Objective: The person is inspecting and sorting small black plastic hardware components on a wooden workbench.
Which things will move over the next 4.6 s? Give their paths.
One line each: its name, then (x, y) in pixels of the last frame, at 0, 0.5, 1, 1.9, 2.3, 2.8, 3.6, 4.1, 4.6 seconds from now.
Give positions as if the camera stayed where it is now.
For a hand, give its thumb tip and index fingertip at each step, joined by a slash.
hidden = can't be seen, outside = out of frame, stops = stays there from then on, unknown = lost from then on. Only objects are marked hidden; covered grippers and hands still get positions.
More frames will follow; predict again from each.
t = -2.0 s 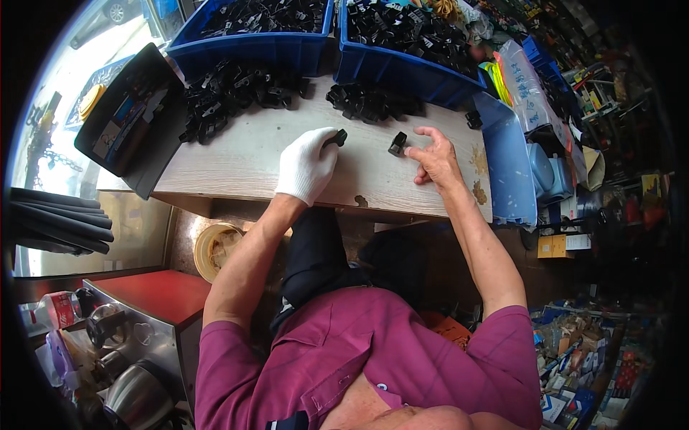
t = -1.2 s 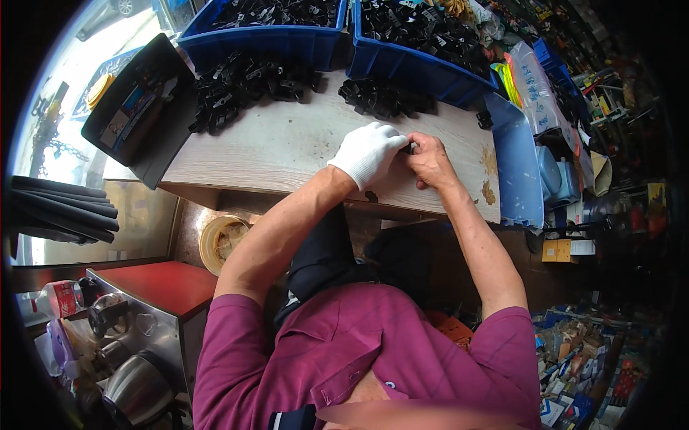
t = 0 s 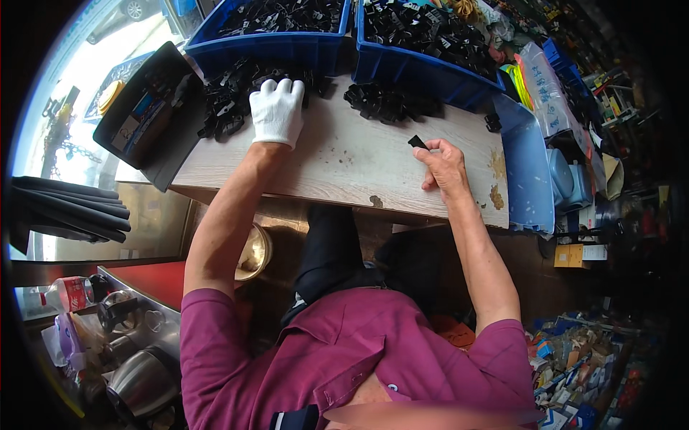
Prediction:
black plastic insert: hidden (331, 117) (360, 128) (376, 145) (391, 140) hidden hidden hidden hidden
black plastic housing: hidden hidden hidden (435, 130) (419, 147) (418, 156) (409, 153) hidden hidden
black plastic insert: hidden hidden hidden hidden hidden hidden hidden (334, 118) (346, 126)
left hand: (293, 99)/(297, 92) (324, 122)/(321, 119) (338, 128)/(335, 113) (365, 150)/(369, 143) (379, 146)/(389, 133) (398, 157)/(412, 150) (368, 148)/(382, 130) (319, 121)/(324, 113) (340, 129)/(335, 128)
right hand: (415, 150)/(421, 148) (488, 134)/(492, 139) (441, 108)/(447, 113) (434, 135)/(442, 137) (418, 156)/(423, 149) (408, 166)/(408, 158) (410, 160)/(415, 159) (473, 130)/(473, 136) (426, 115)/(429, 120)

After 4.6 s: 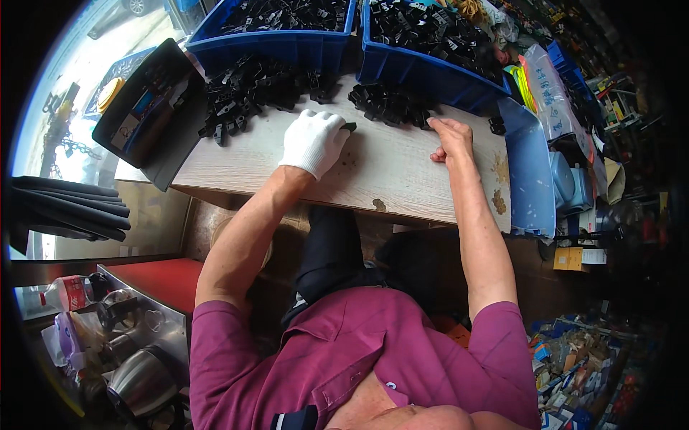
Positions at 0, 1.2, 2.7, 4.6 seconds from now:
black plastic insert: (349, 127) (393, 124) (398, 145) hidden
left hand: (344, 130)/(338, 129) (388, 131)/(386, 120) (390, 143)/(401, 135) (323, 109)/(315, 105)
right hand: (430, 117)/(433, 122) (416, 134)/(417, 140) (395, 154)/(396, 141) (415, 113)/(421, 120)

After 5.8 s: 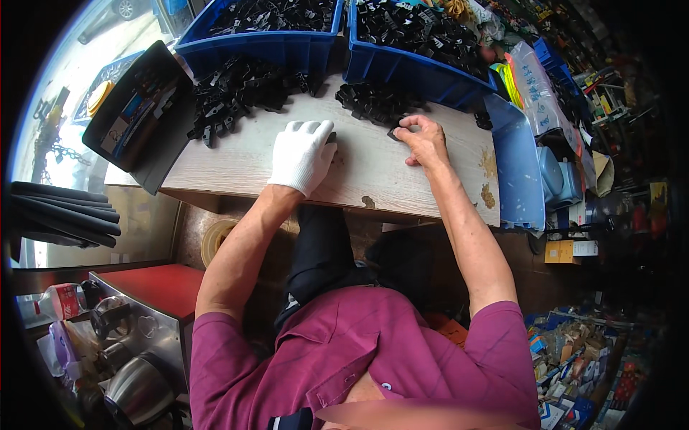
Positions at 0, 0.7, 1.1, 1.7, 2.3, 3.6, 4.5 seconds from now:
black plastic insert: (332, 137) (329, 138) (341, 150) hidden hidden hidden hidden
black plastic housing: (396, 133) (398, 131) (390, 142) (392, 155) (389, 156) hidden hidden
black plastic insert: hidden hidden hidden hidden hidden (296, 113) (311, 121)
left hand: (329, 140)/(331, 127) (322, 139)/(318, 128) (332, 159)/(336, 146) (373, 158)/(386, 152) (367, 166)/(377, 151) (289, 133)/(295, 119) (303, 131)/(307, 118)
right hand: (397, 129)/(402, 124) (397, 141)/(400, 127) (391, 151)/(395, 143) (384, 164)/(378, 151) (379, 162)/(379, 152) (412, 89)/(419, 110) (415, 128)/(417, 132)

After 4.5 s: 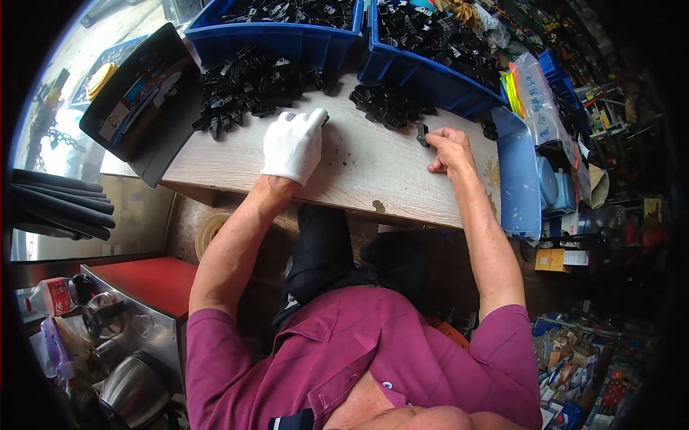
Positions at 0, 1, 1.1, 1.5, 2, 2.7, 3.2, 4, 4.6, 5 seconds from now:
black plastic insert: (325, 119) (404, 155) hidden hidden hidden hidden hidden hidden hidden hidden
black plastic housing: (422, 135) (411, 157) (413, 157) (414, 161) (413, 158) (484, 142) hidden hidden hidden hidden
black plastic insert: hidden hidden hidden hidden hidden (291, 122) (320, 123) (368, 125) (380, 139) (375, 144)
black plastic housing: hidden hidden hidden hidden hidden hidden hidden (418, 141) (387, 141) (383, 144)
left hand: (316, 128)/(321, 116) (395, 155)/(404, 145) (396, 156)/(405, 148) (397, 163)/(409, 157) (394, 169)/(407, 153) (310, 133)/(296, 129) (326, 141)/(336, 135) (361, 135)/(360, 119) (371, 143)/(378, 128) (365, 148)/(374, 137)
right hand: (425, 134)/(427, 138) (402, 166)/(400, 155) (403, 167)/(400, 157) (405, 168)/(403, 158) (399, 164)/(401, 156) (483, 134)/(488, 139) (426, 116)/(433, 106) (417, 134)/(419, 138) (375, 152)/(377, 146) (374, 151)/(379, 143)

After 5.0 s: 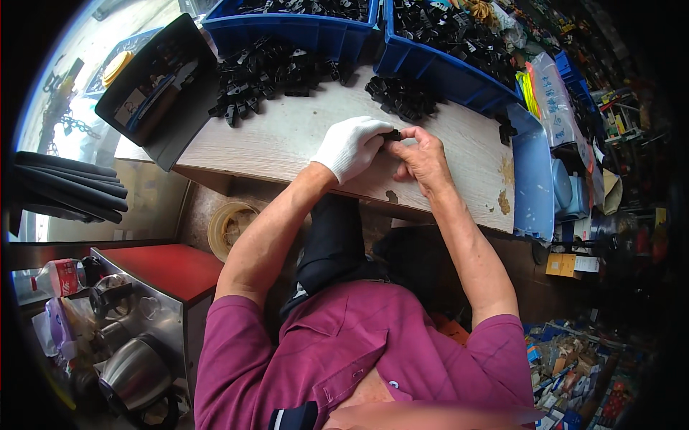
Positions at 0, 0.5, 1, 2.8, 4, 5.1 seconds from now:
black plastic insert: (297, 92) (297, 92) (297, 92) (320, 104) (395, 134) hidden
left hand: (379, 138)/(388, 127) (381, 144)/(390, 135) (383, 154)/(395, 141) (319, 107)/(312, 102) (386, 142)/(392, 127) (406, 158)/(420, 146)
right hand: (387, 141)/(393, 134) (390, 153)/(395, 145) (388, 156)/(390, 144) (422, 104)/(425, 109) (415, 151)/(422, 141) (418, 158)/(416, 147)

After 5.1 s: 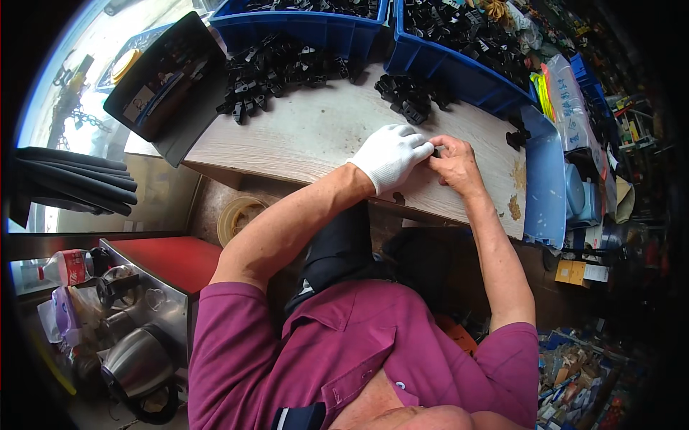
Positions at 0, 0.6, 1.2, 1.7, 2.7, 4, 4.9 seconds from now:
black plastic housing: (436, 152) (436, 140) (511, 137) (502, 134) stops
black plastic insert: hidden hidden (322, 99) (371, 124) (369, 121) hidden hidden
black plastic housing: hidden hidden hidden hidden (446, 131) (436, 155) (515, 153)
left hand: (415, 159)/(430, 148) (298, 93)/(292, 85) (316, 106)/(316, 98) (358, 130)/(363, 127) (359, 130)/(365, 116) (411, 166)/(426, 150) (344, 112)/(346, 101)
right hand: (428, 160)/(426, 148) (430, 145)/(437, 145) (505, 133)/(507, 138) (457, 107)/(462, 99) (449, 133)/(458, 124) (429, 164)/(423, 149) (513, 141)/(515, 146)

